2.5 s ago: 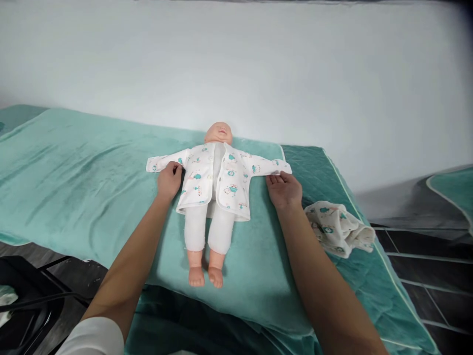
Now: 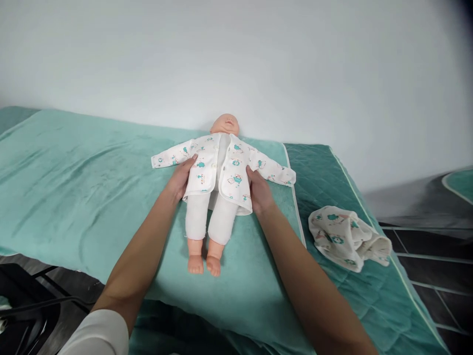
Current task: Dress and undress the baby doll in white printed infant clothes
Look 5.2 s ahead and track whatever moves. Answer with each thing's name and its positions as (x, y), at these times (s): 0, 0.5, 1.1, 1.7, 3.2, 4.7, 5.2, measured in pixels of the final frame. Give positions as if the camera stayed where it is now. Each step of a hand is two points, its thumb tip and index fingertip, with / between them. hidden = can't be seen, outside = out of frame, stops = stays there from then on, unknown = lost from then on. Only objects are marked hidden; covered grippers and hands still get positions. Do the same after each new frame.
white printed baby jacket: (230, 171) (230, 173) (229, 170) (230, 167) (252, 170) (259, 168) (259, 168)
left hand: (199, 155)/(203, 160) (162, 153)/(167, 153) (155, 160)/(144, 155) (197, 178)/(191, 177) (157, 165)/(151, 161) (207, 188)/(209, 181) (204, 185)/(208, 181)
right hand: (246, 166)/(242, 163) (272, 171)/(272, 168) (300, 175)/(311, 169) (221, 207)/(228, 187) (277, 175)/(281, 176) (254, 188)/(253, 189) (236, 209)/(242, 218)

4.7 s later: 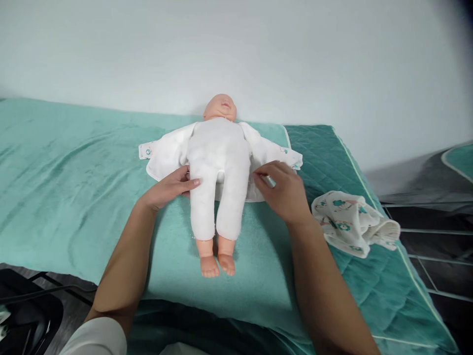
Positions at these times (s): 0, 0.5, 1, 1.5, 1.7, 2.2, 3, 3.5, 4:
white printed baby pants: (353, 223) (353, 223) (353, 223) (345, 218) (337, 221) hidden (131, 291) (171, 317) (143, 319)
left hand: (202, 181)/(204, 172) (199, 178)/(203, 172) (193, 181)/(184, 193) (179, 197)/(180, 199) (172, 199)/(176, 200) unknown
right hand: (254, 176)/(252, 178) (234, 200)/(242, 209) (238, 199)/(239, 206) (355, 220)/(375, 213) (344, 220)/(358, 222) unknown

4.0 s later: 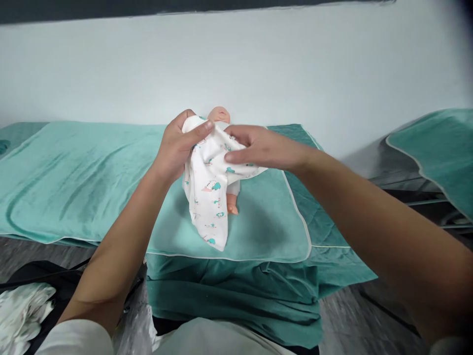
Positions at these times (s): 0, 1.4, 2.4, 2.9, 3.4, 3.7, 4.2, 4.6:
white printed baby pants: (211, 176) (222, 174) (226, 216) (226, 217) (229, 210) (232, 193) (228, 184) (223, 181)
left hand: (216, 121)/(192, 135) (219, 164)/(222, 156) (233, 198)/(234, 199) (238, 203)/(240, 201) (241, 202)/(243, 196) (235, 179)/(238, 172) (230, 167)/(226, 165) (224, 157)/(215, 157)
right hand: (221, 159)/(220, 155) (231, 137)/(217, 141) (234, 205)/(230, 202) (239, 202)/(232, 198) (248, 193)/(243, 190) (251, 178)/(249, 178) (247, 165)/(248, 165) (221, 167)/(218, 163)

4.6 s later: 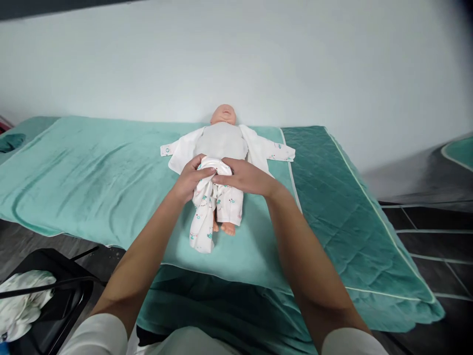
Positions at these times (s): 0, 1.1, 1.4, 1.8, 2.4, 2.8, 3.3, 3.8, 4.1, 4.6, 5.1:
white printed baby pants: (214, 197) (220, 192) (218, 202) (222, 217) (219, 225) (218, 222) (207, 205) (213, 195) (218, 192) (218, 191) (217, 199)
left hand: (217, 170)/(208, 168) (219, 171)/(219, 172) (212, 182)/(214, 185) (215, 216)/(216, 224) (198, 232)/(199, 235) (194, 219)/(193, 224) (191, 181)/(192, 180) (196, 169)/(197, 167) (195, 172)/(196, 170) (189, 166)/(197, 171) (203, 181)/(203, 177)
right hand: (212, 181)/(212, 175) (217, 172)/(218, 167) (211, 189)/(208, 182) (215, 197)/(213, 195) (212, 207)/(217, 206) (209, 207)/(218, 205) (209, 199)/(213, 197) (213, 182)/(215, 179) (240, 158)/(239, 167) (238, 160)/(239, 161) (225, 192)/(229, 188)

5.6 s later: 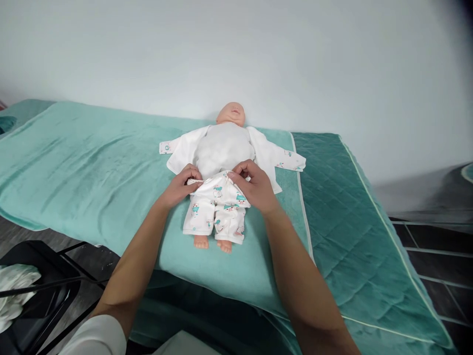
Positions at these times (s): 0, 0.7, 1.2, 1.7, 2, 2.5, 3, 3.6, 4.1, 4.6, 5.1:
white printed baby pants: (218, 204) (219, 189) (219, 189) (218, 190) (217, 190) (217, 190) (218, 190) stops
left hand: (204, 182)/(201, 183) (208, 143)/(196, 148) (204, 145)/(200, 148) (214, 164)/(207, 164) (214, 166)/(207, 160) (202, 154)/(198, 157) (201, 150)/(203, 149) (203, 163)/(199, 159) (200, 150)/(193, 153) (209, 151)/(209, 158) (207, 154)/(209, 151)
right hand: (229, 173)/(237, 177) (244, 163)/(245, 167) (248, 160)/(253, 160) (246, 160)/(250, 160) (246, 160)/(251, 159) (246, 161)/(251, 159) (251, 158)/(254, 156) (246, 168)/(250, 163) (249, 168)/(248, 167) (241, 166)/(246, 161) (243, 161)/(249, 158)

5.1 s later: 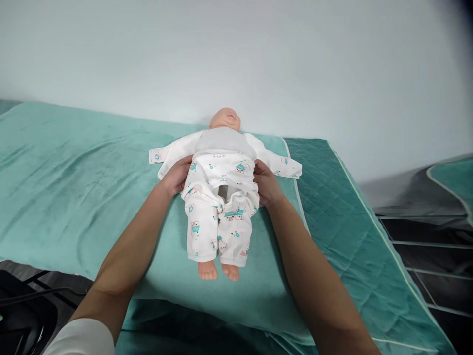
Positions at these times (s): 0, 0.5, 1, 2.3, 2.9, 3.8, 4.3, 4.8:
left hand: (203, 164)/(205, 161) (195, 161)/(196, 155) (200, 160)/(205, 158) (205, 155)/(197, 154) (203, 143)/(200, 145) (202, 160)/(198, 166) (206, 155)/(206, 158) (199, 164)/(204, 160)
right hand: (243, 172)/(248, 168) (247, 170)/(252, 165) (248, 165)/(246, 164) (235, 158)/(240, 162) (239, 144)/(242, 148) (245, 168)/(244, 169) (241, 161)/(239, 159) (240, 170)/(236, 162)

